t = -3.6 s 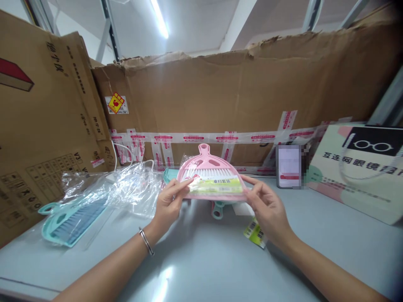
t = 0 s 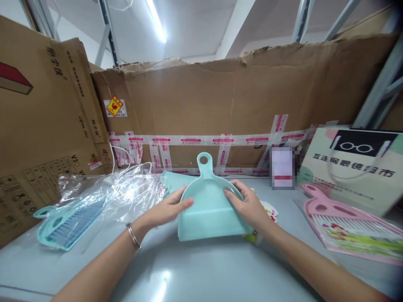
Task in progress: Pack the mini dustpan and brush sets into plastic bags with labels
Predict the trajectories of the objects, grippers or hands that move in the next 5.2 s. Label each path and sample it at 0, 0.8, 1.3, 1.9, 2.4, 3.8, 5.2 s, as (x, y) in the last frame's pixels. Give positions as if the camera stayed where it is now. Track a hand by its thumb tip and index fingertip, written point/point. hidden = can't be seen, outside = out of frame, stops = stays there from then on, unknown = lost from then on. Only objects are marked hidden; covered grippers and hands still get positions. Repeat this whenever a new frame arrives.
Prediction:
teal dustpan: (210, 206) (183, 174) (178, 172) (217, 217) (206, 210) (211, 215) (213, 233)
teal brush with blue bristles: hidden (219, 190) (248, 190) (221, 220) (226, 211) (212, 209) (214, 229)
left hand: (190, 194)/(192, 186) (168, 173)/(166, 169) (164, 172)/(161, 165) (198, 193)/(203, 189) (193, 189)/(198, 188) (196, 196)/(201, 188) (204, 199)/(207, 194)
right hand: (221, 190)/(222, 191) (229, 189)/(219, 186) (266, 156)/(270, 160) (222, 189)/(218, 184) (246, 178)/(253, 182) (204, 172)/(217, 163) (206, 191)/(202, 193)

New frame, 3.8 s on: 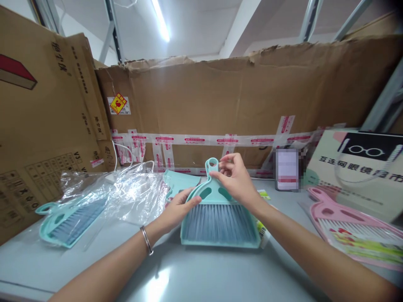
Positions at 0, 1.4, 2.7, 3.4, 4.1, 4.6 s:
teal dustpan: (217, 216) (219, 235) (209, 216) (209, 238) (217, 241) (216, 235)
teal brush with blue bristles: (218, 210) (219, 231) (212, 217) (217, 238) (225, 240) (227, 233)
left hand: (201, 196)/(205, 188) (209, 199)/(211, 195) (202, 195)/(204, 183) (194, 192)/(201, 186) (195, 190)/(201, 186) (213, 238)/(218, 217)
right hand: (209, 172)/(223, 163) (211, 192)/(207, 193) (207, 204)/(211, 199) (204, 214)/(210, 213) (208, 216)/(215, 214) (216, 207)/(221, 207)

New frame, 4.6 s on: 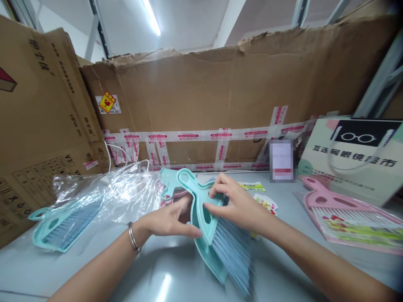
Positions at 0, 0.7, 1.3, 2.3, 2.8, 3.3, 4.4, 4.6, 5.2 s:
teal dustpan: (208, 231) (205, 226) (214, 240) (210, 236) (202, 219) (201, 206) (203, 205) (206, 199) (204, 198)
teal brush with blue bristles: (218, 228) (208, 223) (216, 236) (211, 231) (203, 215) (201, 201) (203, 195) (205, 191) (203, 189)
green and yellow paper label: (263, 207) (263, 207) (263, 207) (263, 207) (256, 218) (261, 167) (209, 217) (216, 208) (208, 204)
left hand: (203, 235)/(209, 213) (194, 198)/(207, 187) (204, 197)/(210, 192) (205, 201)/(209, 192) (195, 194)/(195, 186) (195, 193)/(196, 195) (203, 209)/(201, 189) (198, 203)/(196, 186) (197, 206)/(196, 183)
right hand: (208, 203)/(213, 202) (201, 201)/(212, 206) (201, 196)/(201, 200) (200, 193)/(201, 198) (265, 207)/(270, 199) (262, 161)/(266, 161) (199, 219)/(207, 188) (222, 201)/(219, 179) (219, 202)/(214, 189)

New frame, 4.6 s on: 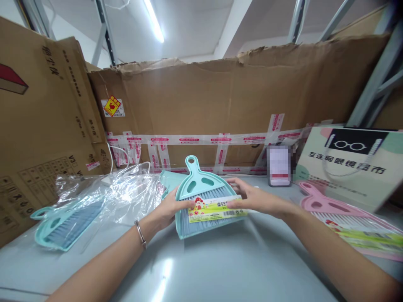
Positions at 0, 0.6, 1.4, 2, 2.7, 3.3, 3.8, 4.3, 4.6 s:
teal dustpan: (207, 201) (205, 200) (211, 186) (198, 209) (202, 202) (208, 188) (206, 195) (204, 187) (202, 183)
teal brush with blue bristles: (205, 193) (204, 191) (209, 177) (193, 203) (199, 183) (205, 179) (204, 186) (203, 185) (201, 177)
green and yellow paper label: (216, 209) (208, 205) (218, 185) (203, 207) (211, 194) (212, 188) (205, 191) (202, 182) (203, 178)
clear plastic bag: hidden (136, 195) (126, 191) (159, 197) (194, 168) (203, 165) (202, 179) (202, 182) (198, 174)
left hand: (199, 205)/(196, 188) (198, 208)/(197, 185) (164, 176)/(162, 174) (157, 178)/(159, 180) (203, 203)/(207, 189) (206, 200)/(201, 191) (196, 198)/(192, 193) (192, 197)/(192, 188) (192, 191)/(191, 191)
right hand: (222, 203)/(219, 182) (218, 205)/(214, 192) (215, 190)/(214, 187) (204, 206)/(202, 203) (205, 203)/(203, 198) (212, 190)/(211, 188) (219, 188)/(220, 188) (221, 192)/(220, 184) (220, 193)/(220, 186)

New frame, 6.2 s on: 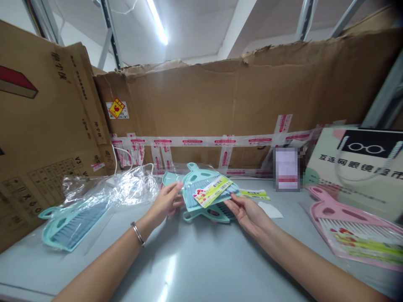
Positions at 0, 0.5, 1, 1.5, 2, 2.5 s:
teal dustpan: (207, 189) (207, 186) (210, 186) (207, 181) (215, 198) (214, 190)
teal brush with blue bristles: (204, 185) (206, 183) (210, 184) (208, 179) (215, 196) (212, 187)
green and yellow paper label: (213, 190) (212, 187) (212, 184) (210, 189) (209, 193) (206, 181)
clear plastic bag: (205, 187) (208, 190) (210, 191) (207, 182) (216, 204) (217, 197)
left hand: (185, 185)/(187, 184) (191, 193)/(186, 183) (188, 189)/(180, 174) (176, 181)/(179, 179) (195, 234)/(192, 189) (196, 200)/(191, 188)
right hand: (229, 195)/(229, 189) (225, 192)/(232, 197) (228, 184)/(234, 190) (238, 178)/(236, 188) (246, 176)/(246, 186) (252, 179)/(253, 186)

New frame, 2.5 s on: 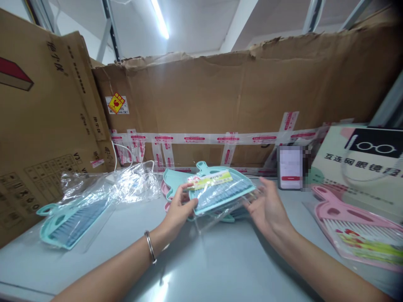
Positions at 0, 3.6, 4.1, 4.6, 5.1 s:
teal dustpan: (217, 189) (369, 228) stops
teal brush with blue bristles: (216, 185) (366, 222) stops
green and yellow paper label: (210, 180) (364, 223) stops
clear plastic bag: (220, 195) (370, 236) stops
teal dustpan: (176, 180) (187, 168) (221, 217) (193, 179) (179, 175)
teal brush with blue bristles: (222, 215) (222, 215) (222, 215) (222, 215) (218, 199)
left hand: (199, 198)/(194, 186) (171, 177)/(177, 179) (200, 186)/(208, 188) (175, 169)/(176, 167) (160, 167)/(161, 164)
right hand: (259, 178)/(260, 185) (395, 196)/(398, 191) (235, 198)/(225, 191) (235, 190)/(228, 184) (227, 207)/(223, 208)

